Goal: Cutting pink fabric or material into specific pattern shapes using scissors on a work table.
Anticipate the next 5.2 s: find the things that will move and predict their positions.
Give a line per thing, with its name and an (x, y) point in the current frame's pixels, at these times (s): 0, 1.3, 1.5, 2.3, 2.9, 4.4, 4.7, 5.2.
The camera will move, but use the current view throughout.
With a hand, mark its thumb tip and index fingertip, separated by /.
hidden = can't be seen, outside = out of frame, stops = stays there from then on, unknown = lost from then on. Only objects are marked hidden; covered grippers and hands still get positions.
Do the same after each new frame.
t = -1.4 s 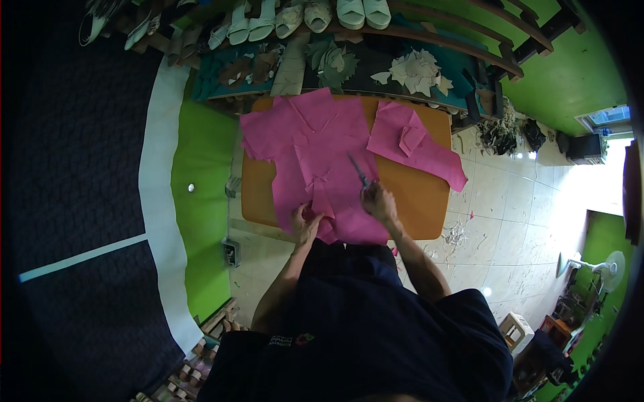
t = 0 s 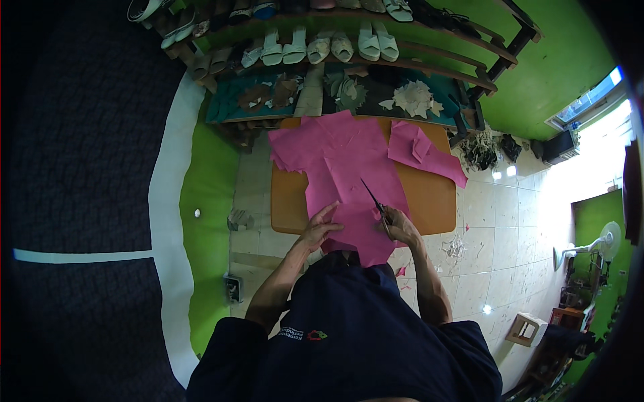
metal scissors: (378, 205) (401, 191) (394, 186) (397, 192) (405, 202) (410, 211) (412, 195) (411, 204)
large irregular pink fabric sheet: (354, 199) (355, 189) (349, 186) (355, 187) (361, 190) (362, 191) (369, 186) (369, 191)
left hand: (340, 226)/(339, 203) (308, 161)/(288, 147) (312, 166)/(292, 149) (325, 171)/(323, 141) (321, 161)/(316, 143) (330, 163)/(324, 143) (339, 177)/(345, 151) (336, 180)/(342, 160)
right hand: (377, 229)/(384, 222) (397, 202)/(410, 197) (390, 200)/(403, 194) (396, 207)/(404, 200) (402, 218)/(409, 217) (402, 225)/(409, 227) (402, 210)/(405, 210) (395, 222)/(401, 218)

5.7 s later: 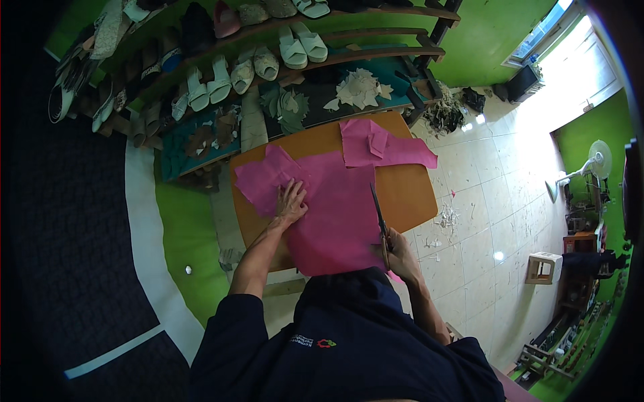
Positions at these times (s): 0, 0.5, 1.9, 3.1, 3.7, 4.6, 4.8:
metal scissors: (382, 225) (409, 253) (477, 193) (414, 219) (412, 208) (385, 244) (378, 275)
large irregular pink fabric sheet: (335, 223) (356, 241) (406, 247) (329, 228) (333, 230) (334, 208) (336, 207)
left hand: (305, 208)/(307, 190) (298, 199)/(294, 185) (336, 247)/(341, 238) (263, 264)/(263, 258) (295, 259)/(287, 257) (341, 256)/(336, 255) (343, 250)/(336, 247)
right hand: (375, 244)/(380, 243) (399, 271)/(414, 270) (471, 227)/(477, 213) (406, 225)/(411, 228) (411, 219)/(414, 217) (388, 253)/(392, 256) (379, 282)/(388, 287)

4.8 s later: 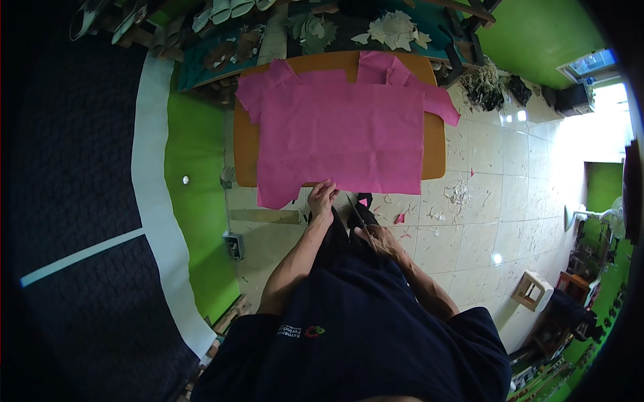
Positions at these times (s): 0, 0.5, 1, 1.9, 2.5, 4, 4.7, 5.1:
metal scissors: (361, 221) (346, 210) (343, 203) (340, 196) (341, 187) (342, 159) (339, 145) (344, 132)
large irregular pink fabric sheet: (338, 138) (342, 136) (340, 137) (339, 139) (342, 143) (340, 141) (328, 143) (326, 142)
left hand: (334, 185)/(328, 180) (337, 189)/(334, 177) (333, 187)/(329, 173) (328, 183)/(324, 170) (327, 185)/(324, 171) stops
right hand: (359, 228)/(369, 238) (339, 211)/(345, 229) (338, 207)/(342, 226) (335, 197)/(339, 217) (334, 185)/(337, 205) (337, 156)/(337, 182) (333, 142)/(337, 161) (338, 128)/(341, 145)

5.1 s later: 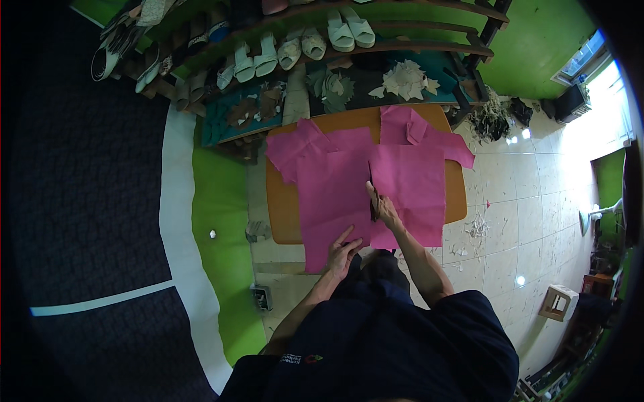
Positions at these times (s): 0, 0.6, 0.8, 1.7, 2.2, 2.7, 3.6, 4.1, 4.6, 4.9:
metal scissors: (372, 188) (368, 173) (371, 165) (362, 167) (391, 166) (428, 180) (365, 261) (357, 256) stops
large irregular pink fabric sheet: (357, 199) (337, 201) (339, 201) (349, 204) (349, 203) (314, 183) (329, 192) stops
left hand: (358, 242)/(353, 227) (357, 245)/(351, 229) (361, 245)/(354, 230) (332, 206)/(311, 184) (335, 193)/(332, 175) (285, 202)/(281, 199) (345, 238)/(340, 225) (351, 242)/(347, 230) stops
right hand: (368, 185)/(370, 200) (362, 168)/(369, 190) (362, 161)/(368, 177) (362, 191)/(366, 181) (382, 199)/(392, 186) (418, 188)/(422, 195) (362, 271)/(374, 280) (352, 264)/(357, 278) stops

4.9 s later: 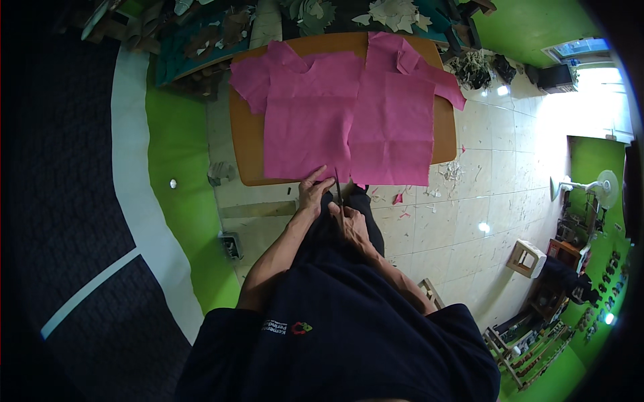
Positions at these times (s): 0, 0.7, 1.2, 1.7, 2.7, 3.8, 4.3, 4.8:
metal scissors: (339, 196) (341, 194) (340, 193) (335, 195) (332, 187) (329, 186) (329, 186) (322, 178)
large irregular pink fabric sheet: (309, 123) (310, 123) (309, 122) (302, 132) (300, 134) (303, 132) stops
left hand: (332, 181)/(326, 165) (334, 181)/(327, 166) (333, 181)/(326, 166) (316, 182)/(310, 174) (311, 187)/(300, 179) (313, 186)/(298, 179) (314, 187)/(299, 180) (300, 185)/(282, 174)
right hand: (332, 206)/(339, 219) (333, 202)/(338, 215) (332, 200)/(340, 219) (343, 199)/(355, 221) (342, 197)/(349, 204) (329, 198)/(348, 199) (329, 196)/(349, 198) (327, 176)/(349, 184)

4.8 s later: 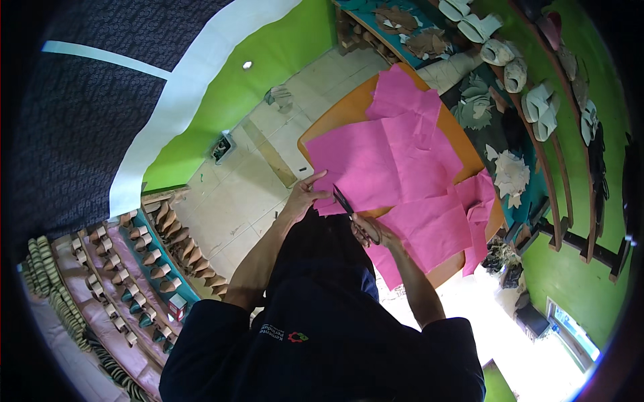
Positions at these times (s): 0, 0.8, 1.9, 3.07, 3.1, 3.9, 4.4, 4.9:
metal scissors: (348, 209) (356, 189) (357, 187) (388, 205) (394, 209) (505, 234) (464, 255) (437, 266)
large irregular pink fabric sheet: (377, 164) (381, 157) (388, 159) (365, 155) stops
left hand: (331, 195)/(328, 172) (330, 183)/(340, 159) (336, 183)/(349, 159) (348, 201)/(351, 183) (354, 202)/(357, 185) (353, 229)/(353, 223) (374, 226)/(367, 214) (411, 228)/(415, 213)
right hand: (353, 213)/(356, 233) (359, 199)/(371, 211) (356, 205)/(375, 210) (360, 214)/(370, 214) (367, 216)/(376, 216) (491, 228)/(491, 231) (454, 254)/(453, 257) (423, 263)/(424, 269)

